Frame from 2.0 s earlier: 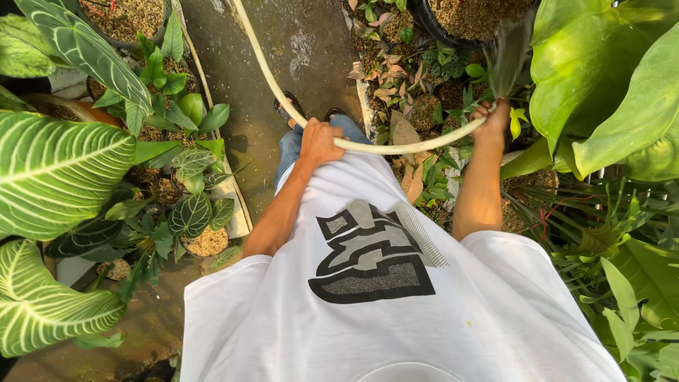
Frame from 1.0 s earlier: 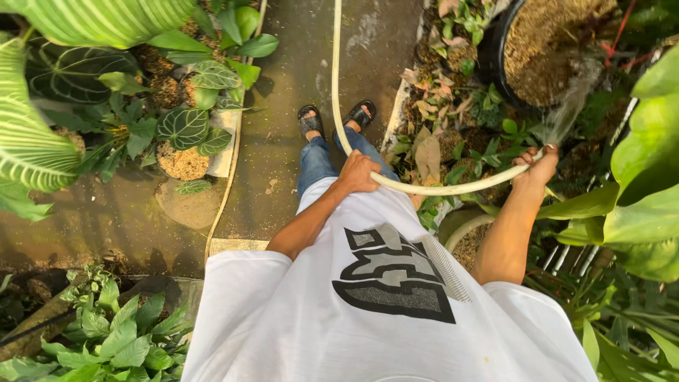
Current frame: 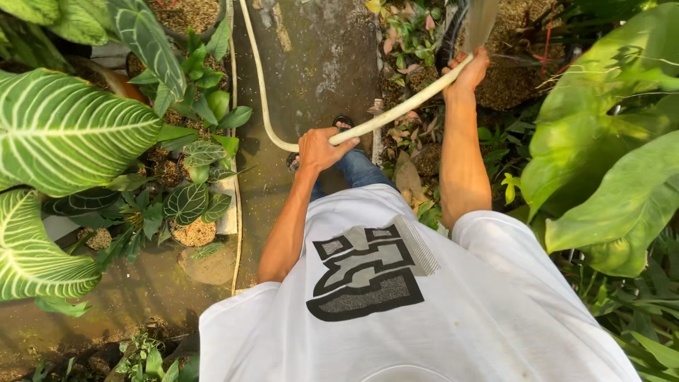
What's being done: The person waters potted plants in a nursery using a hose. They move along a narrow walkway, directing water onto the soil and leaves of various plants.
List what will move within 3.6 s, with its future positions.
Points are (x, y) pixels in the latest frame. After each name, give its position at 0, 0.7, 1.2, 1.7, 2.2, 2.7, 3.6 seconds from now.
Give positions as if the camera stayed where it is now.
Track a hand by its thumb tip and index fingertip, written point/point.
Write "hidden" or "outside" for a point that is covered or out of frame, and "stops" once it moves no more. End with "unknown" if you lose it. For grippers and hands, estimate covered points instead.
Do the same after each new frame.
cream garden hose: (377, 122) (359, 113) (337, 100) (324, 68) (301, 51) (325, 51) outside
left hand: (358, 140)/(341, 141) (330, 143)/(312, 153) (307, 130)/(295, 138) (291, 105)/(281, 115) (269, 104)/(264, 115) (285, 90)/(278, 103) outside/(264, 27)
right hand: (486, 42)/(472, 46) (443, 26)/(438, 24) (426, 9)/(429, 9) outside outside outside outside

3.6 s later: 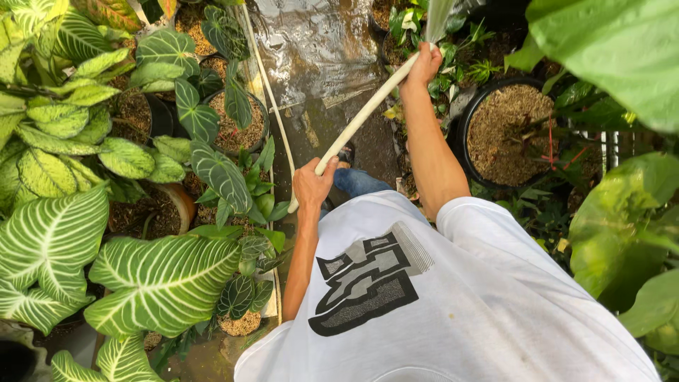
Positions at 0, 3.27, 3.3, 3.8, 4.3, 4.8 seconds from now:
cream garden hose: (363, 114) outside outside outside outside outside
left hand: (337, 157)/(324, 173) outside outside outside outside outside

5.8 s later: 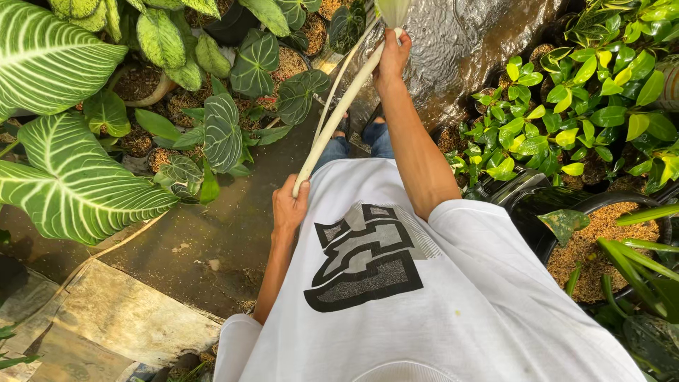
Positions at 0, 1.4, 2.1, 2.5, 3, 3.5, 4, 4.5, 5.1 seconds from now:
cream garden hose: (337, 115) (319, 96) (316, 14) outside outside outside outside outside outside
left hand: (306, 180)/(306, 178) (307, 163)/(304, 159) (311, 92)/(308, 78) (318, 68)/(310, 57) (332, 38)/(317, 33) (316, 48)/(301, 42) (312, 53)/(295, 46) (312, 41)/(304, 37) (341, 27)/(326, 21)
right hand: (388, 19)/(396, 21) outside outside outside outside outside outside outside outside

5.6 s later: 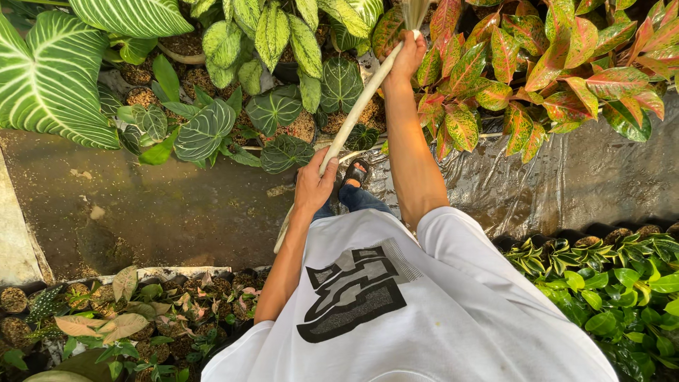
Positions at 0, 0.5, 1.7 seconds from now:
cream garden hose: (360, 106) (395, 126) (315, 36)
left hand: (335, 159)/(332, 148) (366, 160)/(366, 152) (312, 129)/(305, 112)
right hand: (415, 17)/(417, 19) (473, 65)/(471, 69) outside

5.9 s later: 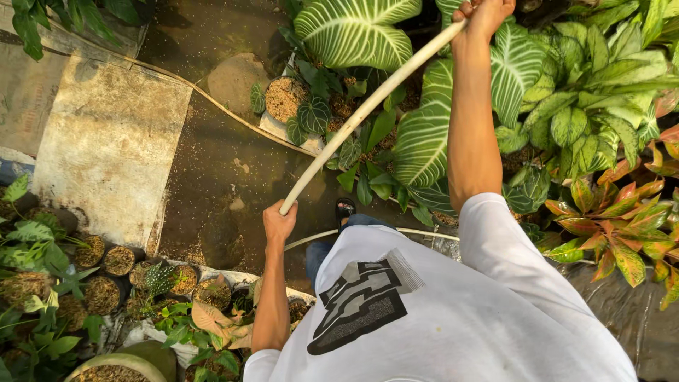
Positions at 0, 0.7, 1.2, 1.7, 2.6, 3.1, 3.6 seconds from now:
cream garden hose: (355, 119) (295, 101) (224, 74) (242, 62) outside outside outside
left hand: (295, 201)/(292, 205) (226, 155)/(225, 161) (128, 137)/(123, 149) (164, 114)/(161, 118) (119, 65)/(119, 76) (23, 31)/(36, 52) outside/(16, 36)

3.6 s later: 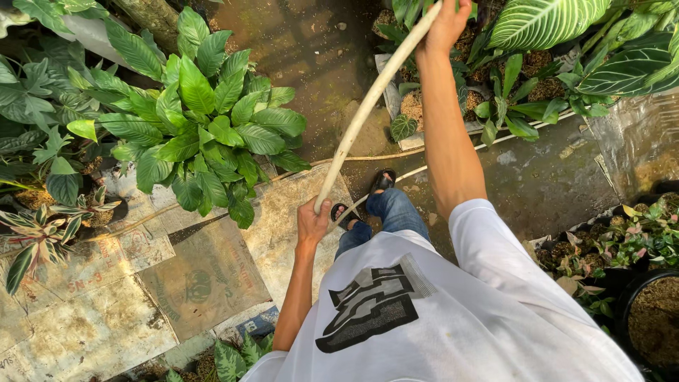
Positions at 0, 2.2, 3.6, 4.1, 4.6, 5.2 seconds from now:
cream garden hose: (364, 109) (328, 82) (391, 185) (325, 67) (314, 44) (318, 27)
left hand: (328, 199)/(328, 206) (312, 151)/(320, 154) (371, 192)/(379, 181) (314, 99)/(329, 103) (301, 83)/(310, 92) (313, 80)/(318, 83)

